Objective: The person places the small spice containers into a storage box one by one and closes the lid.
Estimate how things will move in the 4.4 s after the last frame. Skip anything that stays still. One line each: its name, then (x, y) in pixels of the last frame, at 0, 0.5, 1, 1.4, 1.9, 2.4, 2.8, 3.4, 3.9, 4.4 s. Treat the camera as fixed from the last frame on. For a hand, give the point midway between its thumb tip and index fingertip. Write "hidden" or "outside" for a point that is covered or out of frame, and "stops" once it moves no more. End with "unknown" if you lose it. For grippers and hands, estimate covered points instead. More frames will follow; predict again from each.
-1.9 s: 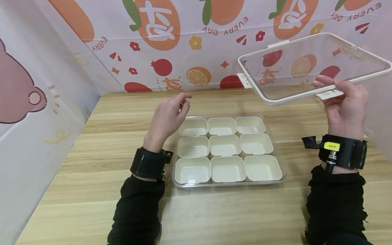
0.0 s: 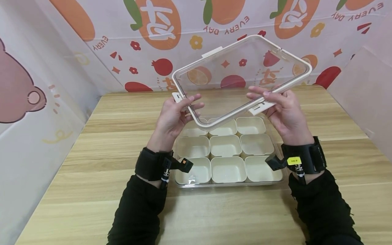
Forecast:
clear lid with white rim and latches: (241, 79) (232, 83) (238, 94) (236, 94) (232, 99) (234, 109) (230, 118) (228, 134) (227, 144) (227, 145)
left hand: (180, 95) (170, 90) (174, 92) (172, 92) (170, 100) (170, 115) (167, 121) (169, 136) (169, 145) (170, 147)
right hand: (259, 92) (288, 77) (277, 83) (278, 85) (281, 93) (281, 104) (277, 116) (273, 134) (270, 140) (270, 141)

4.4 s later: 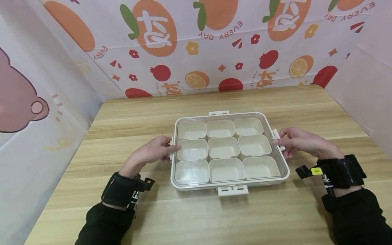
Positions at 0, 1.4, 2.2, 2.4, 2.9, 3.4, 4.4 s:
clear lid with white rim and latches: (225, 147) (220, 129) stops
clear storage box with nine cream containers: (225, 151) (220, 134) stops
left hand: (169, 151) (167, 133) (165, 133) (164, 132) (164, 128) (170, 133) (171, 132)
right hand: (267, 142) (257, 126) (258, 126) (258, 127) (258, 128) (250, 131) (250, 131)

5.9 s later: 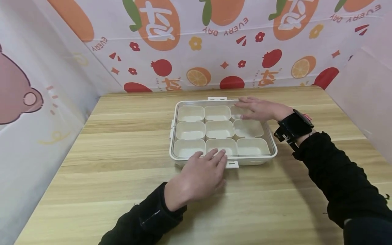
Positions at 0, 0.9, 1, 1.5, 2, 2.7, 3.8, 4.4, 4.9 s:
left hand: (216, 168) (182, 131) (181, 127) unknown
right hand: (228, 111) (244, 143) (244, 150) (242, 149) (238, 124) stops

